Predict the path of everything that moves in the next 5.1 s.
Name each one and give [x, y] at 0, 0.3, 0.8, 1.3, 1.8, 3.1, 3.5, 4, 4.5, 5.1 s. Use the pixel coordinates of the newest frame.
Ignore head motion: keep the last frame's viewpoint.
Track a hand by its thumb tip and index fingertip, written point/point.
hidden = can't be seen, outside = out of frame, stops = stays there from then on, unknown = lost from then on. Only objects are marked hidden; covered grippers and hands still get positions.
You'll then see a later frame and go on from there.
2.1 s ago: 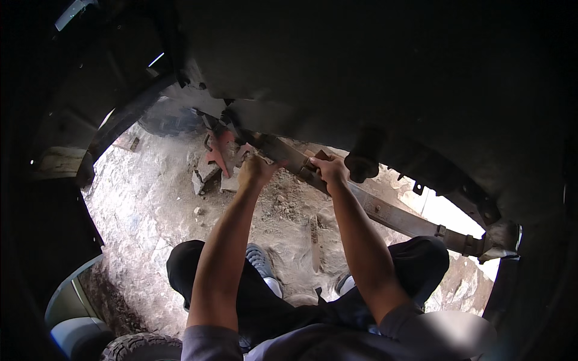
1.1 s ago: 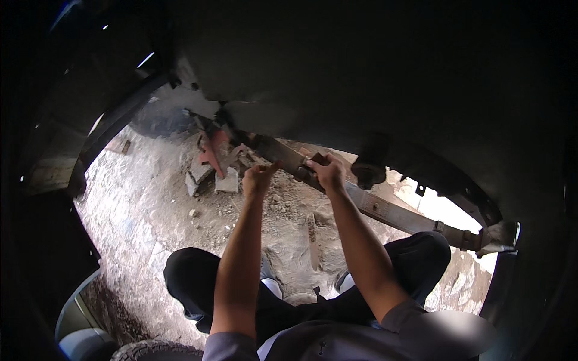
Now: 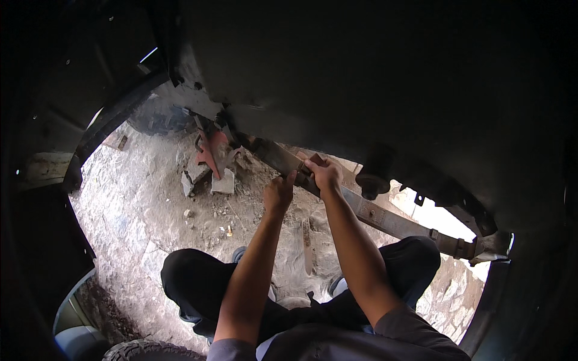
left hand: [296, 174]/[285, 184] [301, 174]/[287, 180] [304, 176]/[292, 186] [302, 176]/[290, 190] [302, 179]/[294, 186] [300, 174]/[293, 187] [301, 175]/[294, 187] [304, 175]/[299, 191] [303, 177]/[297, 182] [304, 177]/[298, 181]

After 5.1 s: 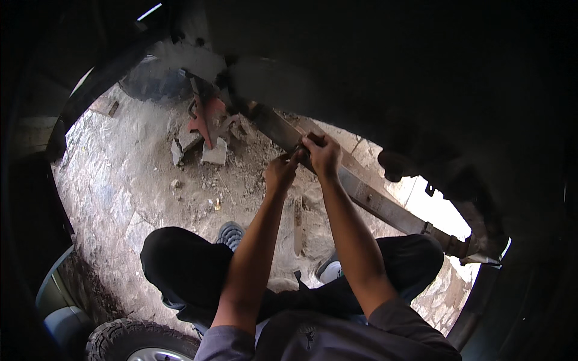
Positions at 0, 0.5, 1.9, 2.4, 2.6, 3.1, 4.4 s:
small brown sandpaper piece: [313, 140] [313, 140] [319, 143] [322, 139] [328, 143] [321, 140] [318, 141]
right hand: [304, 136]/[311, 137] [303, 140]/[309, 139] [312, 142]/[317, 145] [313, 136]/[319, 140] [319, 137]/[322, 141] [309, 139]/[316, 141] [311, 140]/[317, 145]

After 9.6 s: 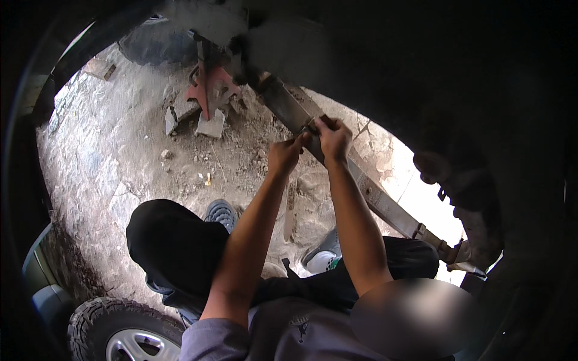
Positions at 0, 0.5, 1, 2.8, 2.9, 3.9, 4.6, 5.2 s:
small brown sandpaper piece: [325, 121] [324, 120] [320, 119] [320, 125] [321, 124] [318, 124] [313, 189] [298, 171]
left hand: [306, 134]/[300, 145] [303, 134]/[298, 144] [305, 133]/[298, 142] [303, 137]/[297, 144] [304, 136]/[298, 144] [303, 136]/[297, 145] [302, 138]/[295, 145] [299, 184]/[296, 168]
right hand: [316, 118]/[319, 122] [315, 117]/[318, 120] [311, 117]/[315, 119] [312, 126]/[316, 129] [312, 122]/[316, 125] [312, 118]/[316, 121] [313, 182]/[313, 184] [314, 169]/[298, 154]

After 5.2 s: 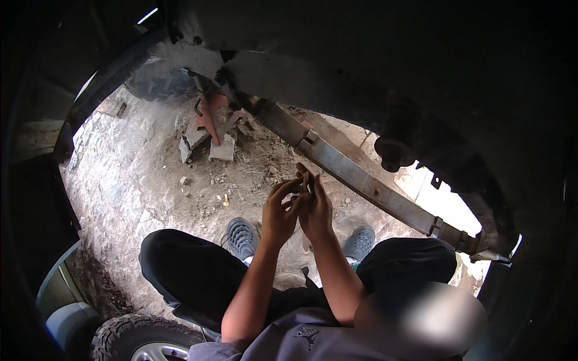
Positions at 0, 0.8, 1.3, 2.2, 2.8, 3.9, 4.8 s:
small brown sandpaper piece: [305, 181] [294, 182] [306, 184] [306, 186] [301, 188] [299, 195] [310, 188]
left hand: [306, 193]/[302, 179] [298, 188]/[283, 168] [307, 195]/[298, 181] [305, 199]/[303, 189] [295, 187]/[291, 182] [306, 198]/[301, 186] [301, 181]/[300, 179]
right hand: [321, 177]/[305, 165] [315, 180]/[309, 170] [304, 186]/[296, 174] [312, 179]/[310, 172] [302, 188]/[301, 176] [287, 213]/[307, 186] [308, 183]/[313, 174]

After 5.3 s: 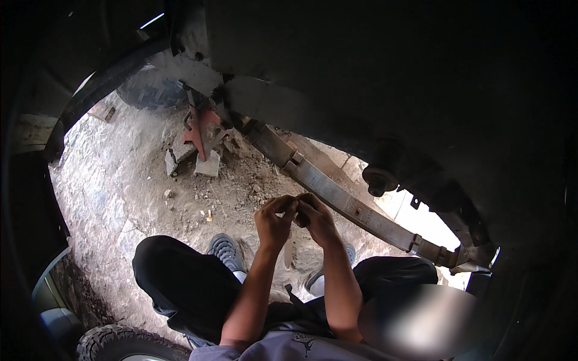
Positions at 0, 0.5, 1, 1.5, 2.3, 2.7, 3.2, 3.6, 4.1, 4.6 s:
small brown sandpaper piece: [301, 214] [311, 154] [311, 158] [308, 159] [309, 151] [308, 157] [305, 154] [306, 154] [308, 157] [305, 149]
left hand: [292, 202]/[289, 198] [291, 162]/[286, 171] [293, 163]/[289, 170] stops
right hand: [300, 199]/[296, 200] [306, 153]/[311, 154] [303, 157]/[308, 158] [300, 157]/[307, 160] [300, 150]/[307, 156] [299, 156]/[308, 161] [298, 153]/[307, 158] stops

